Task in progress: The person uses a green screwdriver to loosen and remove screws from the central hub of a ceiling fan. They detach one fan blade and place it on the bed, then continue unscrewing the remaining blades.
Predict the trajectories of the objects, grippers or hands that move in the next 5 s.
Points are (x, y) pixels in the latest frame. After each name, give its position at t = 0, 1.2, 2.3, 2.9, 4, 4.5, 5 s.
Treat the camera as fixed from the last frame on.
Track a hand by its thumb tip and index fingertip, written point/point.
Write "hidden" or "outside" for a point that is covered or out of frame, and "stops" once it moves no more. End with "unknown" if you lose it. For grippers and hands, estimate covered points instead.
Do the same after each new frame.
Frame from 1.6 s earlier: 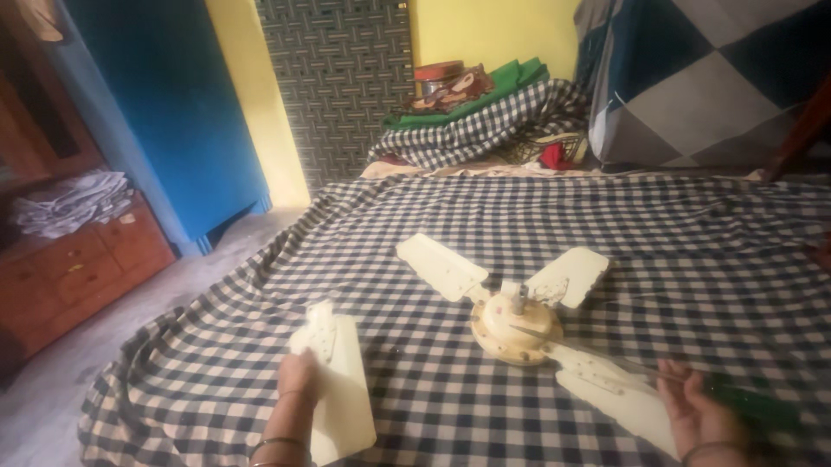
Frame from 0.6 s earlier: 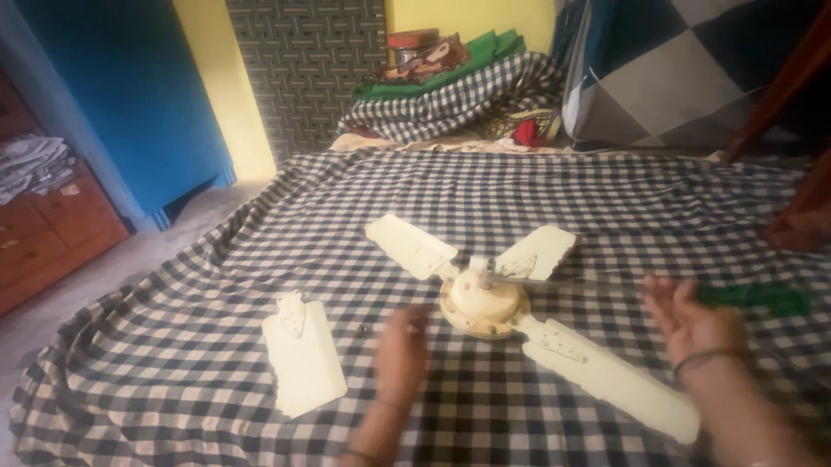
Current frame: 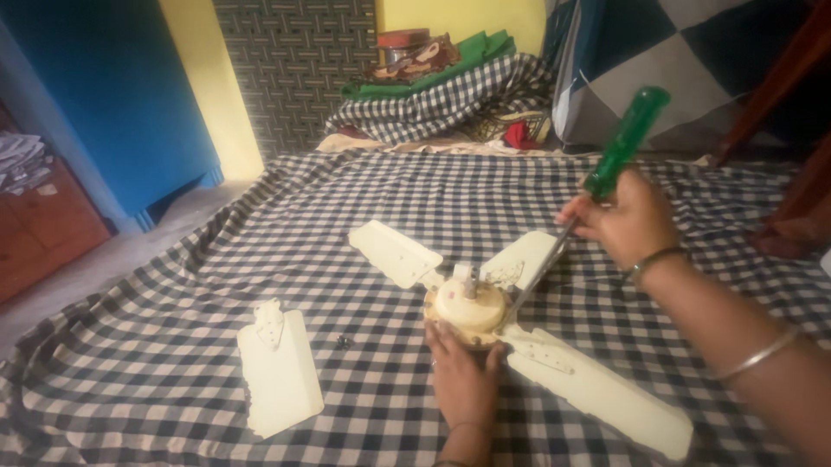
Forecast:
green-handled screwdriver: (584, 205) (546, 200) (550, 204) (548, 203) (549, 203) (551, 204) (557, 205)
left hand: (500, 346)/(436, 319) (480, 341)/(443, 321) stops
right hand: (574, 198)/(584, 193) (536, 188)/(552, 175) (542, 190)/(555, 172) (541, 188)/(556, 166) (541, 191)/(554, 169) (543, 191)/(556, 169) (549, 191)/(562, 169)

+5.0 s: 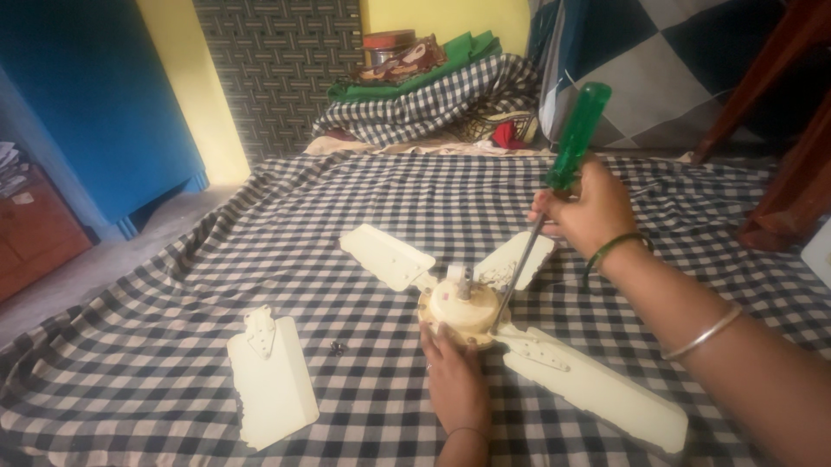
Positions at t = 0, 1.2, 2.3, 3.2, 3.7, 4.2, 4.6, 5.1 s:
green-handled screwdriver: (548, 206) (548, 208) (538, 208) (511, 206) (523, 205) (517, 205) (525, 197) (516, 205)
left hand: (471, 344)/(439, 325) (480, 346)/(438, 322) (517, 254)/(531, 256) (501, 260)/(512, 263) (511, 257)/(518, 256) (508, 259)/(511, 256) (510, 262)/(511, 252) (506, 264)/(499, 254)
right hand: (541, 192)/(552, 171) (540, 193)/(553, 168) (537, 203)/(538, 174) (558, 88)/(512, 158) (516, 134)/(522, 128) (530, 135)/(525, 115) (519, 172)/(535, 163) (515, 182)/(527, 164)

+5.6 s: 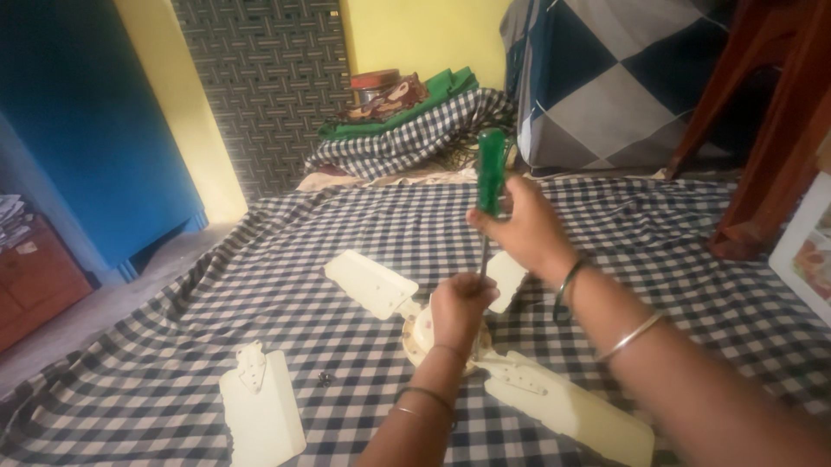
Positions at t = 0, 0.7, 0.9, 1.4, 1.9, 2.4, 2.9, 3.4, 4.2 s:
green-handled screwdriver: (486, 235) (487, 241) (493, 243) (499, 242) (503, 242) (502, 242) (502, 243) (494, 243) (502, 243)
left hand: (497, 293)/(491, 284) (484, 295)/(483, 288) (485, 295)/(481, 289) (494, 296)/(488, 285) (499, 302)/(493, 294) (490, 301)/(496, 293) (495, 310)/(482, 304) (491, 314)/(487, 306) (482, 324)/(485, 313)
right hand: (469, 216)/(487, 200) (467, 224)/(484, 225) (479, 227)/(487, 220) (484, 234)/(504, 222) (479, 242)/(498, 219) (488, 248)/(503, 234) (479, 259)/(493, 258) (474, 263)/(481, 247) (482, 271)/(491, 268)

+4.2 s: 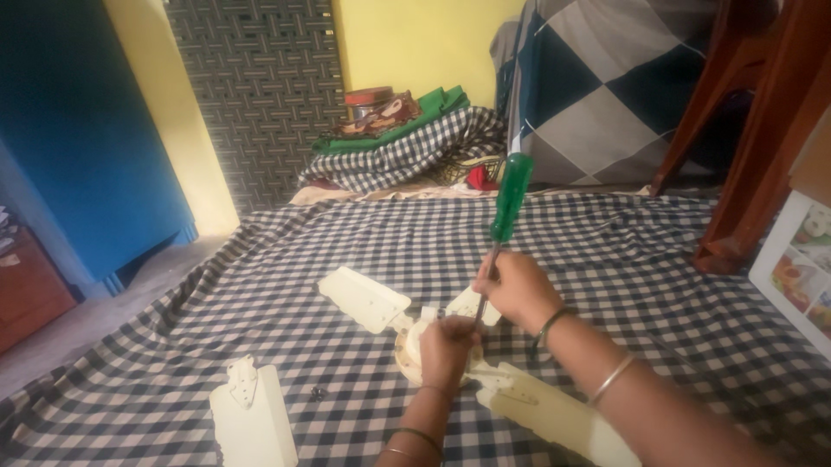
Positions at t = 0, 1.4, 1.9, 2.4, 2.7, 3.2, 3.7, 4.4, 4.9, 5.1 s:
green-handled screwdriver: (495, 257) (589, 256) (560, 251) (538, 244) (525, 248) (521, 249) (524, 250) (519, 252) (512, 208) (504, 192)
left hand: (476, 337)/(479, 327) (349, 369)/(346, 365) (328, 400)/(325, 394) (455, 381)/(453, 376) (454, 379)/(452, 377) (453, 381)/(449, 370) (449, 384)/(446, 366) (457, 354)/(448, 335) (500, 131)/(522, 179) (483, 138)/(506, 176)
right hand: (475, 284)/(484, 282) (541, 279)/(545, 277) (519, 276)/(525, 273) (514, 274)/(520, 269) (506, 275)/(510, 273) (502, 274)/(506, 273) (506, 275)/(510, 275) (503, 275)/(507, 272) (492, 274)/(498, 262) (488, 271)/(494, 272)

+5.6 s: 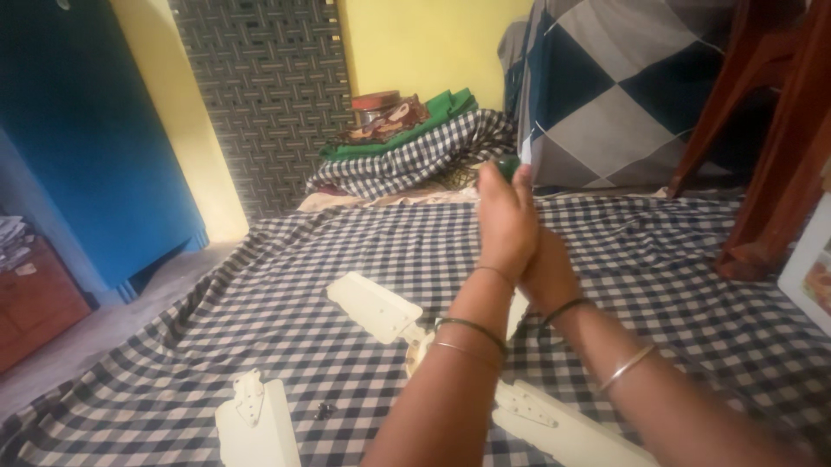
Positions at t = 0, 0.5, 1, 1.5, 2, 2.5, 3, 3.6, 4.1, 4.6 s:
green-handled screwdriver: (510, 175) (543, 250) (520, 283) (491, 283) (467, 291) (444, 299) (439, 302) stops
cream ceiling fan: (421, 354) (447, 367) (441, 379) (444, 375) (440, 395) stops
left hand: (522, 168)/(507, 173) (506, 367)/(507, 348) (557, 437)/(544, 429) (451, 456)/(412, 399) outside/(403, 423) outside/(393, 418) outside/(395, 417) stops
right hand: (501, 238)/(508, 238) (532, 229)/(551, 222) (497, 265)/(530, 250) (478, 270)/(503, 248) (456, 277)/(469, 253) (432, 283)/(449, 237) (426, 284)/(445, 243) (424, 283)/(447, 249) (421, 282)/(446, 246) (421, 281)/(446, 242)

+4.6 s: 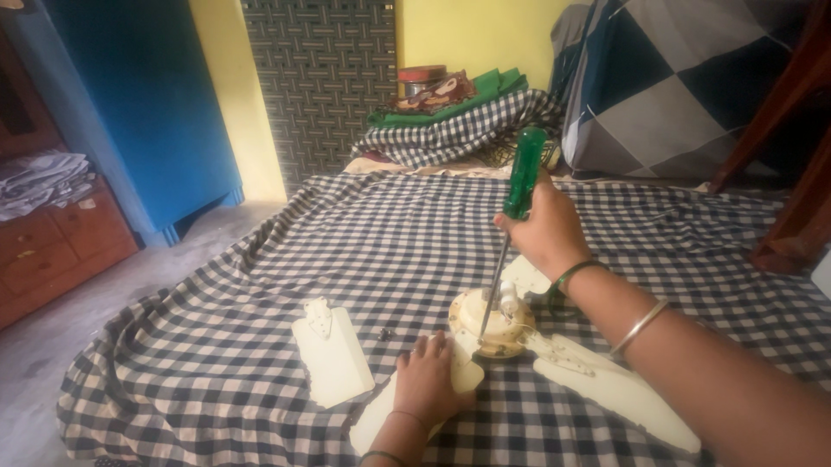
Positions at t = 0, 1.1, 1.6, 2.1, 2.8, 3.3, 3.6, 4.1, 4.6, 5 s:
left hand: (473, 403)/(447, 342) (465, 344)/(467, 325) (478, 356)/(462, 342) (476, 358)/(462, 341) (476, 359)/(462, 341) (476, 359)/(463, 342) (474, 356)/(474, 338) (484, 351)/(479, 343) (492, 279)/(496, 260) (500, 260)/(512, 250)
right hand: (496, 216)/(520, 185) (499, 221)/(520, 187) (489, 215)/(517, 192) (492, 214)/(517, 191) (495, 219)/(516, 201) (493, 217)/(514, 195) (494, 219)/(515, 189) (490, 218)/(513, 195) (476, 223)/(488, 202) (483, 224)/(498, 210)

